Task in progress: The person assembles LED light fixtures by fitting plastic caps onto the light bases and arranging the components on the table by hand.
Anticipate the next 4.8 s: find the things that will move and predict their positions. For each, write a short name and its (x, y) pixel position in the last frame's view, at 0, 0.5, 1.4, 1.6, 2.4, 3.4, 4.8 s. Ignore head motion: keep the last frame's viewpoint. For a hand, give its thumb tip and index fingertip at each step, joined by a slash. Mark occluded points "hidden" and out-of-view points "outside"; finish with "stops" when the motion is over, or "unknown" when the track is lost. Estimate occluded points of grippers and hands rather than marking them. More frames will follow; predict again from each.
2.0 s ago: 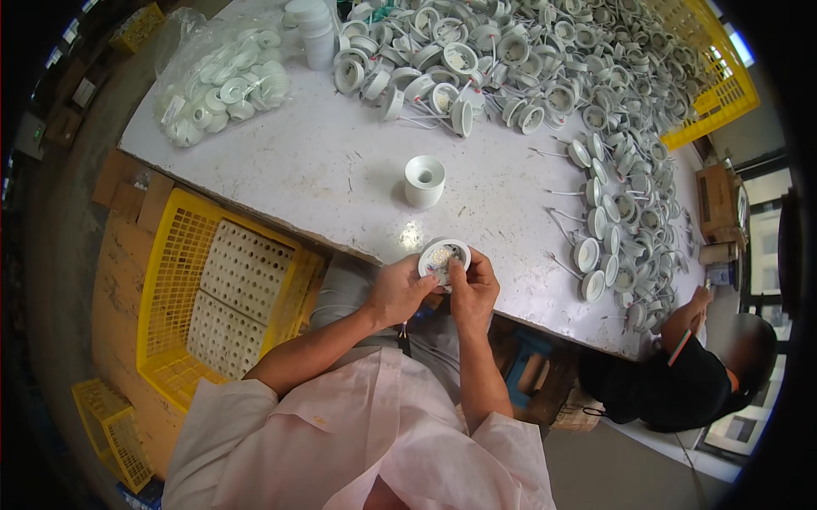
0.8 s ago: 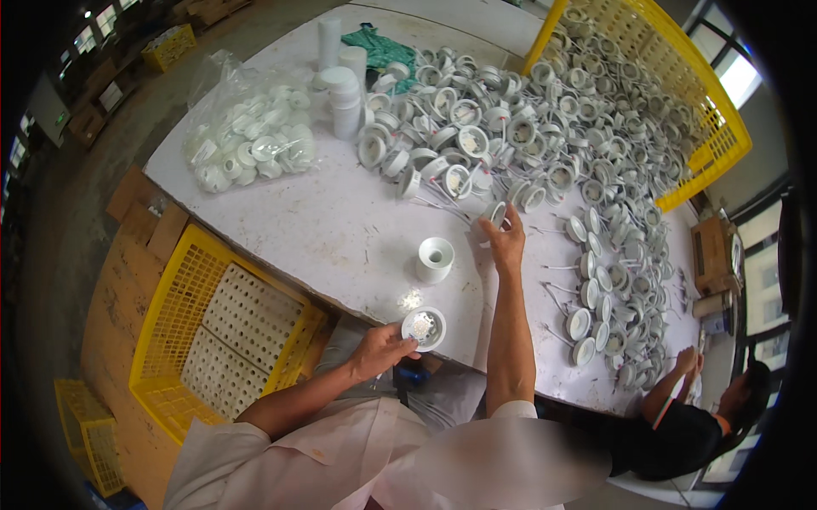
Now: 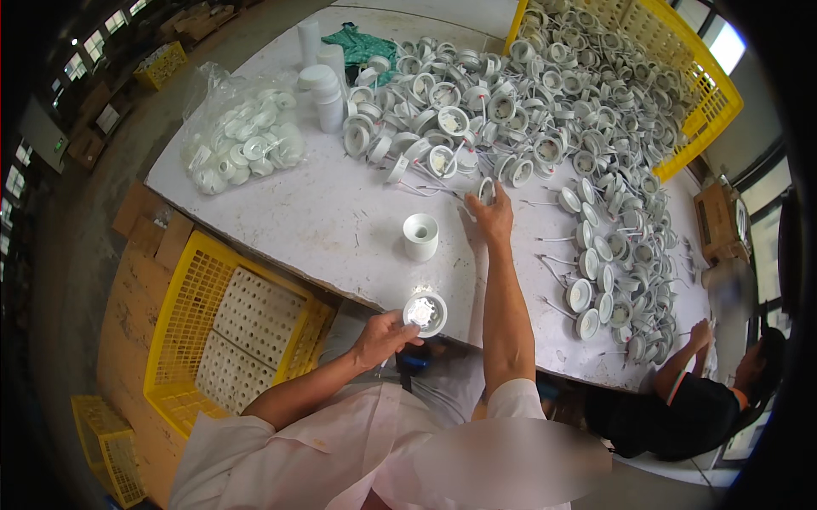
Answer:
white LED base with wire: (425, 314) (417, 307) (418, 302) (434, 294) (441, 303) (441, 310) (550, 238)
white plastic reflector cap: (419, 229) (421, 229) (463, 250) (483, 278) (441, 303) (440, 310) (550, 239)
left hand: (416, 328)/(420, 324) (409, 325)/(413, 315) (407, 315)/(413, 310) (421, 307)/(427, 303) (430, 313)/(434, 311) (426, 318)/(429, 315) (437, 306)/(440, 294)
right hand: (470, 197)/(496, 185) (415, 249)/(431, 210) (453, 264)/(471, 236) (469, 294)/(488, 264) (434, 330)/(458, 284) (448, 314)/(451, 298) (538, 253)/(552, 227)

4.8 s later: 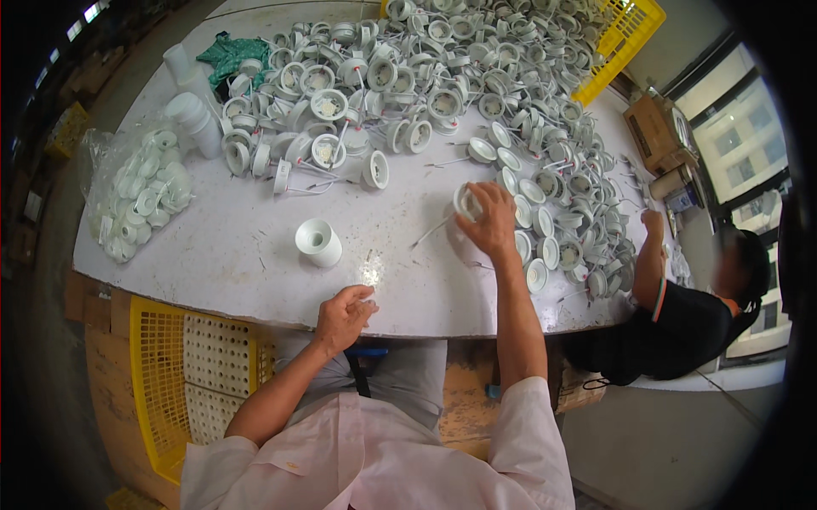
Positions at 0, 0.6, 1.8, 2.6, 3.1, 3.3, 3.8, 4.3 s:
white LED base with wire: (468, 201) (485, 169) stops
white LED base with wire: (492, 107) (492, 107) (477, 118) (444, 324) (399, 292) (393, 295) (335, 289) (311, 289)
white plastic reflector cap: (470, 201) (486, 169) stops
left hand: (368, 305)/(368, 291) (368, 320)/(374, 305) (368, 320)/(376, 306) (430, 347)/(426, 315) (399, 321)/(388, 295) (389, 326)/(380, 300) (330, 310)/(333, 295) (308, 310)/(313, 298)
right hand: (461, 218)/(470, 187) (477, 184)/(490, 165) (491, 118)/(493, 121) (446, 298)/(440, 285) (404, 295)/(403, 291) (397, 297)/(395, 292) (354, 258)/(364, 227) (320, 257)/(328, 212)

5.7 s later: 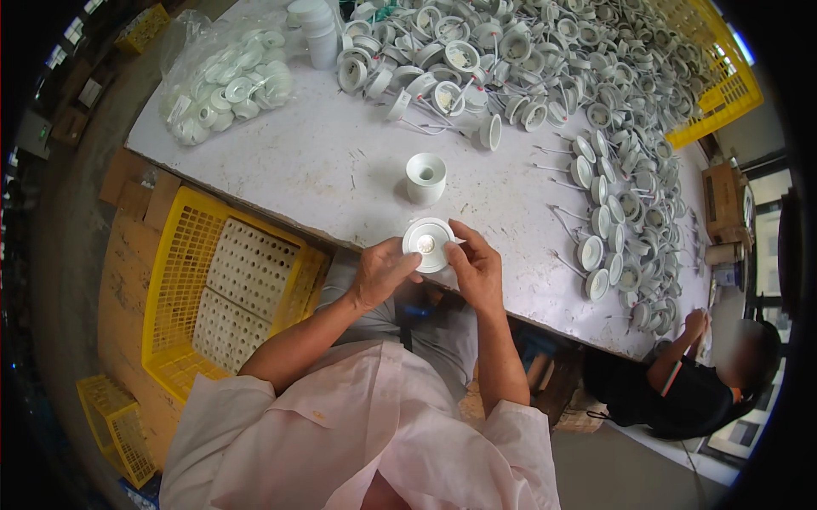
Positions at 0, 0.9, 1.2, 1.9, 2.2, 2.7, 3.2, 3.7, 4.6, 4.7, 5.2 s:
white LED base with wire: (429, 244) (432, 247) (437, 248) (518, 231) (580, 212) (580, 208) (580, 202) (567, 211) (501, 248) stops
white plastic reflector cap: (429, 244) (432, 247) (438, 249) (521, 231) (582, 212) (581, 207) (582, 201) (568, 210) (501, 248) stops
left hand: (418, 255)/(422, 249) (421, 257)/(424, 253) (427, 256)/(432, 257) (466, 252)/(464, 240) (451, 258)/(450, 242) (442, 264)/(449, 253) (441, 267)/(451, 256) (500, 244)/(496, 209) (485, 254)/(488, 238) (483, 253)/(486, 239) (479, 250)/(482, 239)
right hand: (441, 253)/(449, 226) (445, 248)/(447, 240) (449, 253)/(456, 241) (507, 251)/(525, 218) (567, 220)/(585, 200) (573, 214)/(590, 203) (577, 225)/(582, 210) (560, 237)/(562, 226) (512, 249)/(515, 233) (509, 249)/(513, 236) (503, 249)/(509, 241)

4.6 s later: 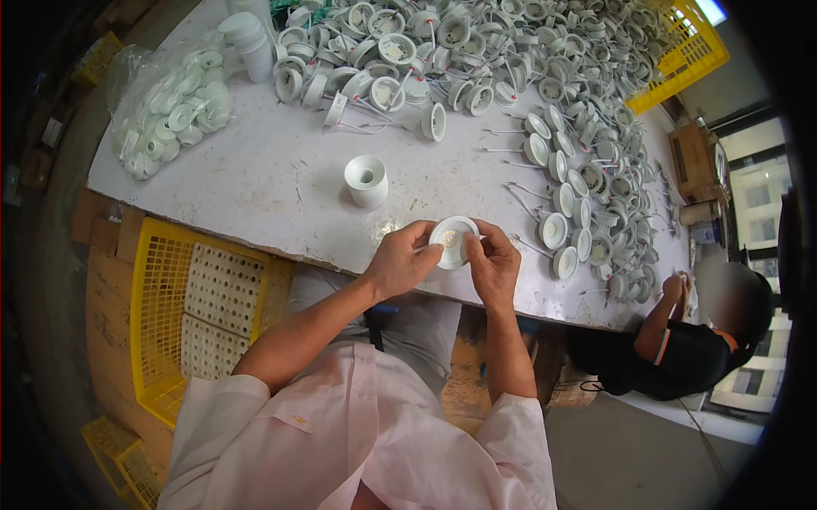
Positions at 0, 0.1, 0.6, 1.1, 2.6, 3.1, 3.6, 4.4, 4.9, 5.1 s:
white LED base with wire: (453, 241) (451, 242) (448, 244) (445, 242) (540, 180) stops
white LED base with wire: (504, 92) (504, 92) (504, 92) (504, 92) (504, 92) (501, 94) (514, 93) (445, 256) (411, 250) (431, 270)
white plastic reflector cap: (453, 241) (451, 242) (447, 244) (445, 242) (541, 180) stops
left hand: (438, 248)/(441, 232) (435, 248)/(438, 233) (432, 246)/(435, 233) (432, 246)/(431, 237) (406, 247)/(415, 234) (403, 252)/(410, 246) (400, 249)/(406, 243) (417, 237)/(435, 257) (408, 272)/(415, 238) (424, 297)/(427, 243)
right hand: (466, 239)/(469, 223) (464, 239)/(467, 225) (458, 240)/(463, 231) (458, 242)/(467, 224) (532, 178)/(551, 170) (506, 96)/(513, 96) (523, 94)/(524, 96) (438, 293)/(444, 282) (442, 294)/(444, 278) (446, 281)/(446, 258)

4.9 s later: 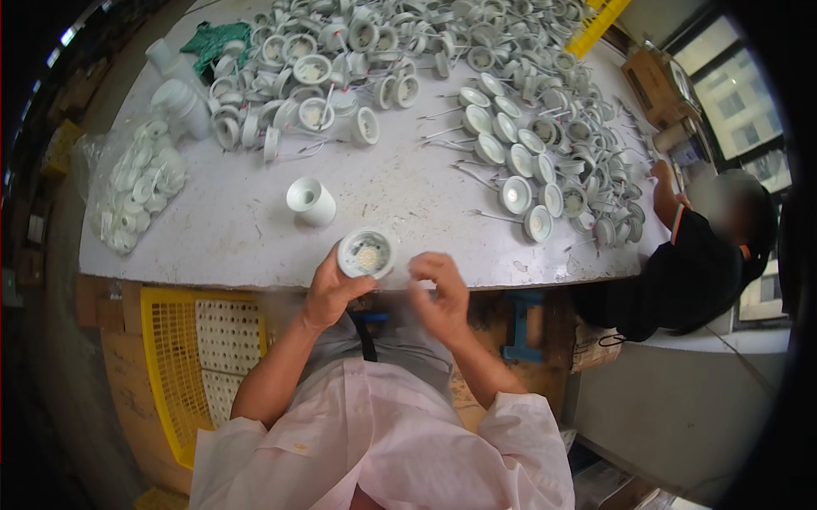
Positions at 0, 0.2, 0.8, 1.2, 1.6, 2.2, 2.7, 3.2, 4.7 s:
white LED base with wire: (365, 254) (391, 268) (376, 250) (361, 245) (355, 249) (322, 258) (324, 261) (327, 253) (345, 270)
white plastic reflector cap: (304, 194) (304, 194) (304, 194) (304, 194) (304, 194) (304, 194) (306, 191) (332, 256) (343, 270)
left hand: (368, 275)/(371, 241) (392, 296)/(384, 244) (390, 287)/(375, 258) (359, 271)/(357, 257) (352, 276)/(347, 262) (321, 277)/(324, 263) (325, 281)/(327, 264) (328, 274)/(335, 256) (336, 281)/(343, 267)
right hand: (409, 288)/(405, 273) (413, 275)/(408, 253) (393, 263)/(387, 253) (368, 263)/(374, 252) (362, 250)/(363, 247) (332, 215)/(344, 181) (314, 212)/(322, 168) (342, 280)/(337, 232) (353, 265)/(354, 254)

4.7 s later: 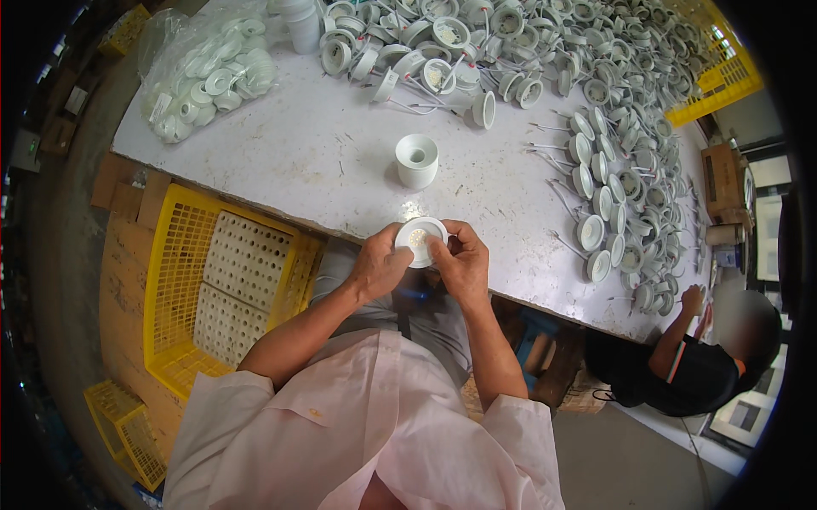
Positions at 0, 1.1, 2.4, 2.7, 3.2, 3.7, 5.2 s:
white LED base with wire: (484, 110) (484, 110) (484, 110) (484, 110) (472, 106) (511, 122) (429, 229)
white LED base with wire: (420, 241) (436, 239) (570, 207) stops
white plastic reflector cap: (420, 241) (438, 239) (573, 207) stops
left hand: (408, 249)/(415, 237) (423, 256)/(433, 231) (432, 242)/(439, 232) (427, 244)/(435, 237) (421, 242)/(429, 235) (429, 245)/(436, 237) (420, 249)/(426, 243)
right hand: (431, 240)/(434, 228) (428, 269)/(450, 213) (558, 201)/(590, 197) (488, 166)/(522, 139) (456, 125)/(488, 97) (485, 134)/(527, 105) (448, 225)/(450, 213)

